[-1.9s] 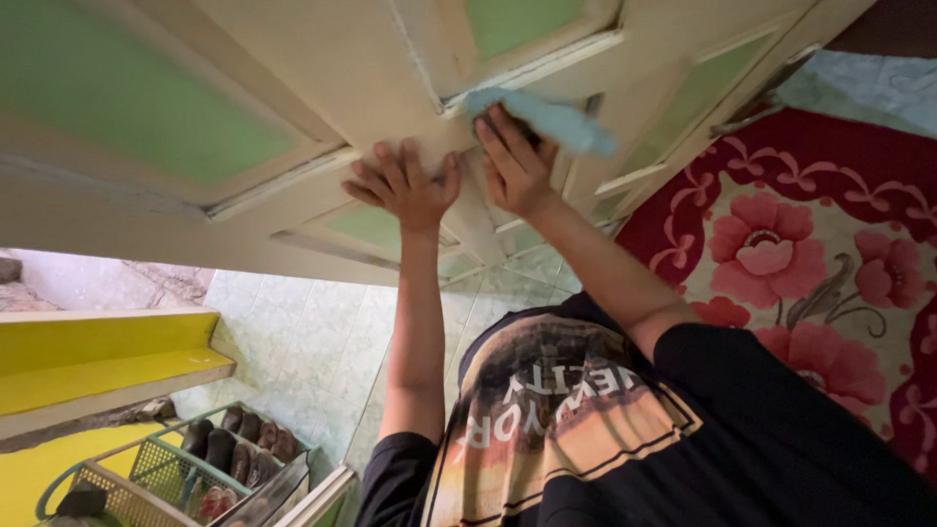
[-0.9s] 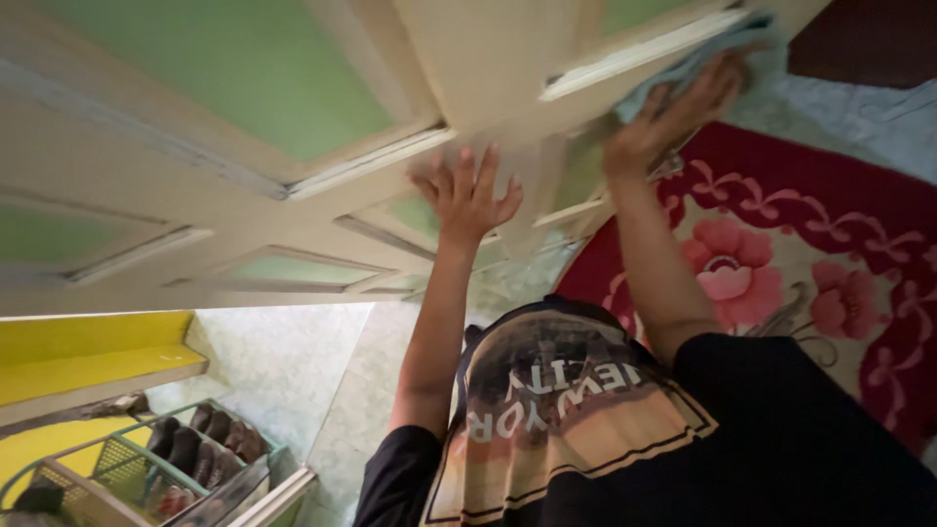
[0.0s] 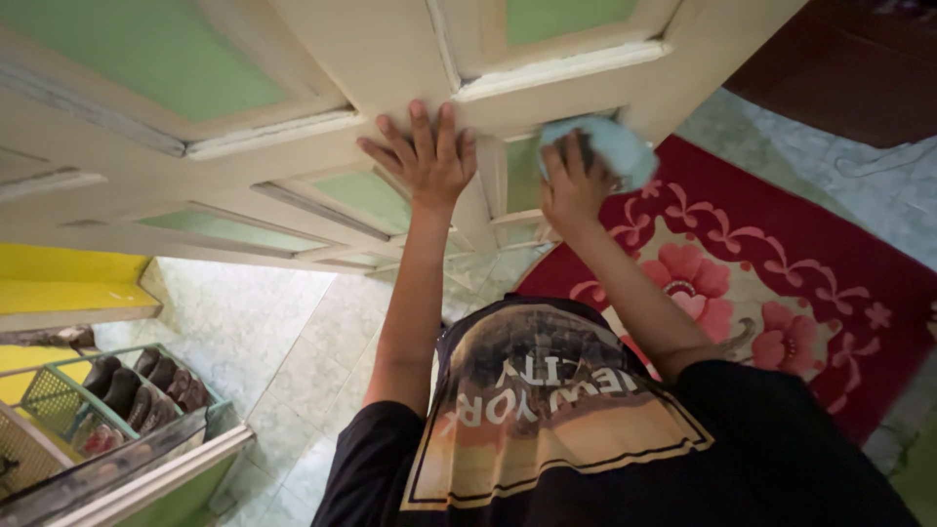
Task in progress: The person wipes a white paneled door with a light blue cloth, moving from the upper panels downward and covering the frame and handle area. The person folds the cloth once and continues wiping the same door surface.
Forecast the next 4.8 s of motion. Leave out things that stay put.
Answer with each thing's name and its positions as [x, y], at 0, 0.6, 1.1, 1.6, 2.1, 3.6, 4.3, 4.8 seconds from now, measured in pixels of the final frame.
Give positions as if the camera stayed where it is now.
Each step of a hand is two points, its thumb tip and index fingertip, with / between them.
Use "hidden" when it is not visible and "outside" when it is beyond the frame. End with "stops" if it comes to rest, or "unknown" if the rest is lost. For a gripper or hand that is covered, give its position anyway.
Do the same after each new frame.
light blue cloth: [603, 149] [546, 177] [511, 143] [463, 190] [484, 173] [543, 135] [554, 165] [594, 105]
left hand: [468, 127]/[445, 101] [471, 203]/[453, 174] [457, 260]/[435, 234] [444, 271]/[416, 249] [428, 273]/[404, 248] [466, 270]/[462, 237] [466, 267]/[466, 235] [479, 262]/[482, 232]
right hand: [548, 169]/[556, 137] [522, 201]/[504, 176] [471, 176]/[457, 151] [447, 217]/[422, 201] [463, 202]/[446, 185] [501, 157]/[519, 136] [579, 164]/[577, 164] [623, 97]/[650, 74]

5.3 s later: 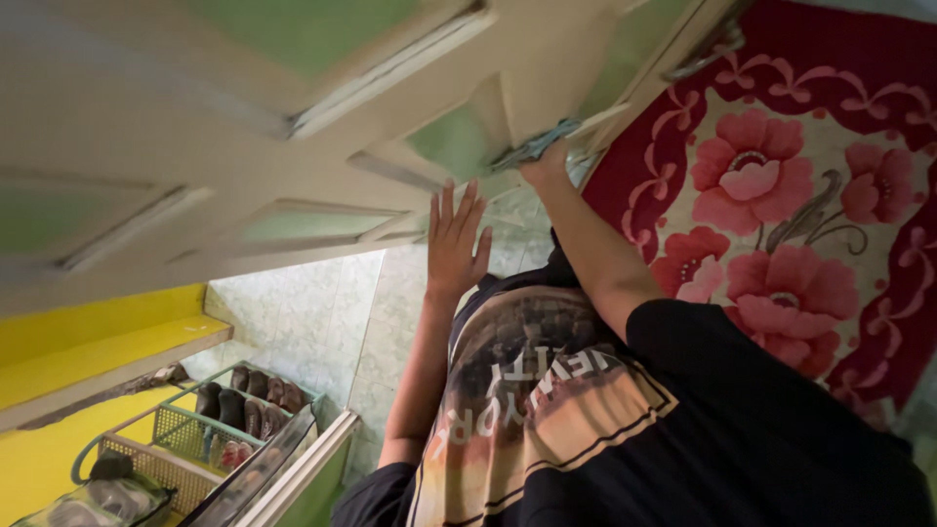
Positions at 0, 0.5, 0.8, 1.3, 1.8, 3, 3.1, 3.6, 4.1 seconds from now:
light blue cloth: [536, 145] [643, 67] [684, 38] [592, 136] [542, 169] [460, 291] [460, 293] [481, 152] [341, 201]
left hand: [486, 227]/[481, 196] [553, 213]/[554, 181] [562, 210]/[565, 176] [550, 244]/[546, 214] [546, 260]/[538, 234] [430, 305]/[414, 286] [426, 304]/[408, 288] [395, 305]/[393, 295] [365, 307]/[368, 297]
right hand: [559, 113]/[534, 97] [615, 75]/[657, 53] [611, 65]/[664, 35] [610, 116]/[619, 110] [548, 149]/[538, 142] [495, 258]/[475, 249] [487, 270]/[475, 254] [479, 159]/[502, 120] [318, 234]/[299, 215]

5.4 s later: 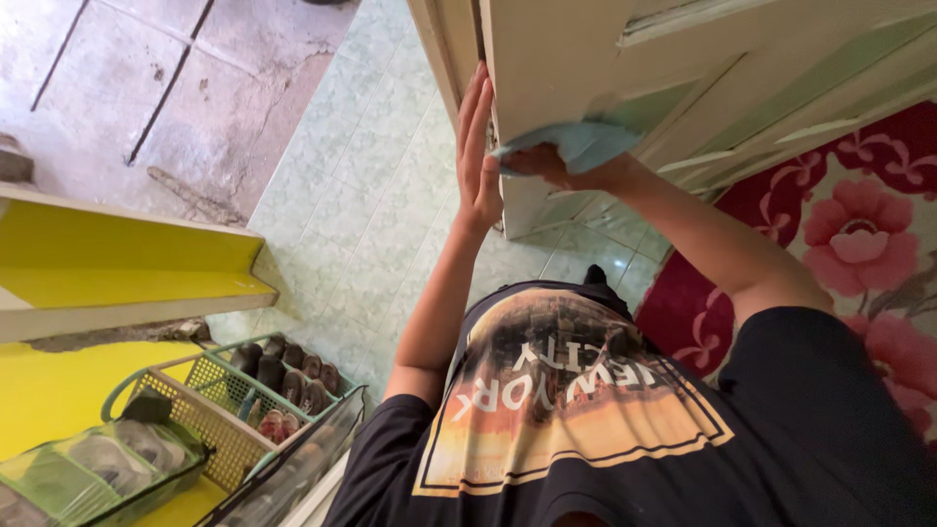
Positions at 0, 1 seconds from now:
light blue cloth: [571, 145] [681, 35]
left hand: [488, 157]/[488, 82] [558, 171]/[480, 98]
right hand: [533, 165]/[508, 158] [636, 70]/[631, 31]

